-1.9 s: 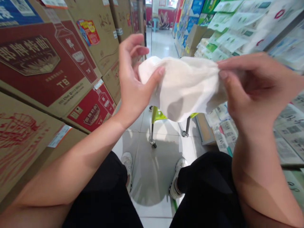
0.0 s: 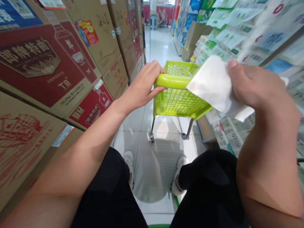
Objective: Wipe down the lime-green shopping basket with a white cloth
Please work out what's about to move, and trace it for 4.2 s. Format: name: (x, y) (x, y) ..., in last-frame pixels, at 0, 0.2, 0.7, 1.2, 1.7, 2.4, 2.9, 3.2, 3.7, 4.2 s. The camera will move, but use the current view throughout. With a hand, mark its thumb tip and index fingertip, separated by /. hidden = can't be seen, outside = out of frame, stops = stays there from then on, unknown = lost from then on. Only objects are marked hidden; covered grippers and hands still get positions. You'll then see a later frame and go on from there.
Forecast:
white cloth: (223, 87) (228, 85) (214, 81) (181, 70) (230, 89) (177, 85) (169, 93) (171, 101) (183, 103) (181, 101)
lime-green wheeled shopping basket cart: (183, 95) (180, 93) (175, 87) (166, 91) (182, 83) (180, 90) (180, 92) (180, 93) (180, 92) (177, 91)
left hand: (167, 90)/(168, 78) (164, 87)/(164, 76) (133, 66)/(138, 63) (121, 47)/(118, 50) (183, 78)/(173, 80) (165, 90)/(167, 81) (160, 91)/(163, 87) (166, 94)/(164, 88) (162, 94)/(166, 94) (167, 96)/(171, 97)
right hand: (227, 63)/(220, 81) (238, 67)/(228, 87) (220, 82)/(210, 76) (200, 56)/(186, 75) (244, 78)/(227, 79) (176, 85)/(170, 88) (172, 87)/(170, 89) (172, 94)/(175, 101) (193, 97)/(195, 105) (173, 104)/(179, 99)

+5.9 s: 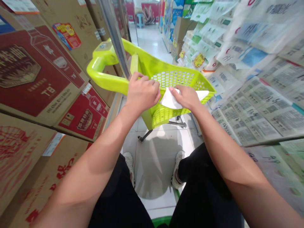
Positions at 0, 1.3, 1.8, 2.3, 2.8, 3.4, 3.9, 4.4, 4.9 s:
white cloth: (176, 98) (187, 106) (170, 107) (155, 109) (168, 111) (176, 111) (154, 114) (155, 115) (149, 116)
lime-green wheeled shopping basket cart: (165, 85) (159, 90) (158, 81) (162, 83) (167, 78) (174, 82) (170, 82) (168, 83) (165, 81)
left hand: (159, 90)/(158, 92) (141, 89)/(135, 81) (150, 84)/(141, 74) (148, 92)/(150, 91) (146, 94)/(143, 86) (152, 100)/(149, 91) (144, 95)/(145, 87) (146, 102)/(150, 92) (145, 103)/(148, 91)
right hand: (170, 88)/(175, 93) (186, 107)/(191, 110) (174, 106)/(173, 98) (167, 110)/(164, 109) (181, 92)/(178, 89) (147, 106)/(152, 107) (155, 113)/(161, 112) (147, 113)/(152, 111) (147, 113)/(153, 112)

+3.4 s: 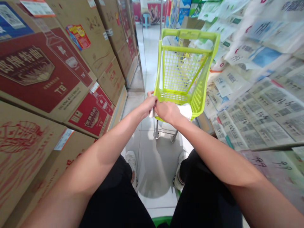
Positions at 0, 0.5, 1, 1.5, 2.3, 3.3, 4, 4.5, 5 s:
white cloth: (181, 111) (160, 114) (160, 114) (155, 115) (159, 116) (154, 115) (172, 112) (185, 110) (170, 97)
lime-green wheeled shopping basket cart: (181, 82) (176, 82) (175, 83) (172, 81) (171, 83) (165, 85) (164, 90) (165, 90) (156, 83)
left hand: (158, 100)/(155, 91) (149, 95)/(151, 87) (152, 102)/(156, 92) (151, 103)/(154, 91) (149, 107)/(156, 93) (140, 107)/(140, 104) (177, 127)/(170, 120) (167, 136)/(162, 133) (156, 122)/(148, 120)
right hand: (153, 105)/(157, 107) (161, 113)/(166, 112) (152, 112)/(157, 111) (153, 113)/(158, 112) (146, 113)/(152, 112) (159, 103)/(164, 105) unknown

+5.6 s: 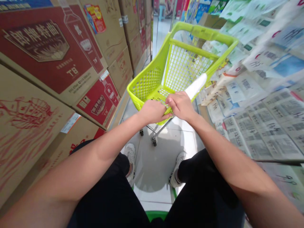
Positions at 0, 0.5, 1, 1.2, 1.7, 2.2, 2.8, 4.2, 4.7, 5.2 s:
white cloth: (191, 91) (197, 91) (177, 99) (192, 92) (169, 98) (168, 96) (188, 96) (196, 95) (181, 100) (165, 104)
lime-green wheeled shopping basket cart: (173, 77) (176, 79) (182, 79) (185, 78) (189, 80) (194, 80) (195, 80) (199, 82) stops
left hand: (170, 114)/(161, 111) (174, 119)/(162, 118) (157, 109)/(150, 107) (154, 105)/(148, 104) (151, 100)/(150, 98) (152, 99)/(154, 88) (165, 101)/(161, 88) (158, 104)/(156, 100) (155, 104)/(154, 99) (156, 100)/(155, 100)
right hand: (169, 98)/(168, 104) (184, 91)/(187, 98) (170, 100)/(170, 98) (188, 87)/(189, 88) (168, 97)/(169, 91) (164, 101)/(166, 88) (164, 97)/(166, 94) (185, 88)/(187, 94) (179, 91)/(181, 95) (163, 98)/(169, 98)

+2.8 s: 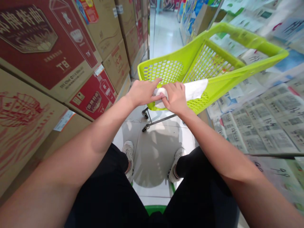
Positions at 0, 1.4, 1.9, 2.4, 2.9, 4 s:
white cloth: (186, 91) (194, 91) (179, 95) (163, 100) (194, 92) (210, 87)
left hand: (163, 97)/(159, 83) (156, 100)/(153, 96) (152, 101)/(152, 94) (154, 96)/(152, 96) (154, 100)/(153, 94) (154, 99)/(153, 94)
right hand: (162, 93)/(164, 89) (183, 83)/(185, 90) (176, 87)/(179, 91) (160, 93)/(167, 94) (169, 91)/(172, 92) (185, 89)/(195, 88)

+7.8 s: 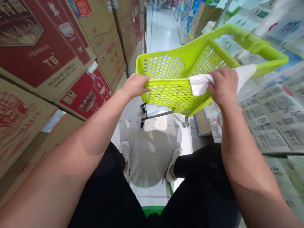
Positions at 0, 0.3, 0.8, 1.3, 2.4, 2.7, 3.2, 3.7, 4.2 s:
white cloth: (219, 80) (212, 83) (181, 88) (199, 84) (180, 91) (197, 88) (204, 85) (200, 87) (190, 89)
left hand: (149, 89)/(149, 85) (150, 90)/(151, 85) (152, 94)/(153, 89) (149, 93)/(148, 88) (157, 97)/(159, 92) stops
right hand: (207, 81)/(204, 76) (191, 84)/(198, 79) (165, 89)/(169, 84) (190, 77)/(191, 81) (169, 86)/(170, 89) (178, 79)/(182, 86) (187, 76)/(188, 85) (179, 80)/(181, 86) (173, 84)/(174, 89)

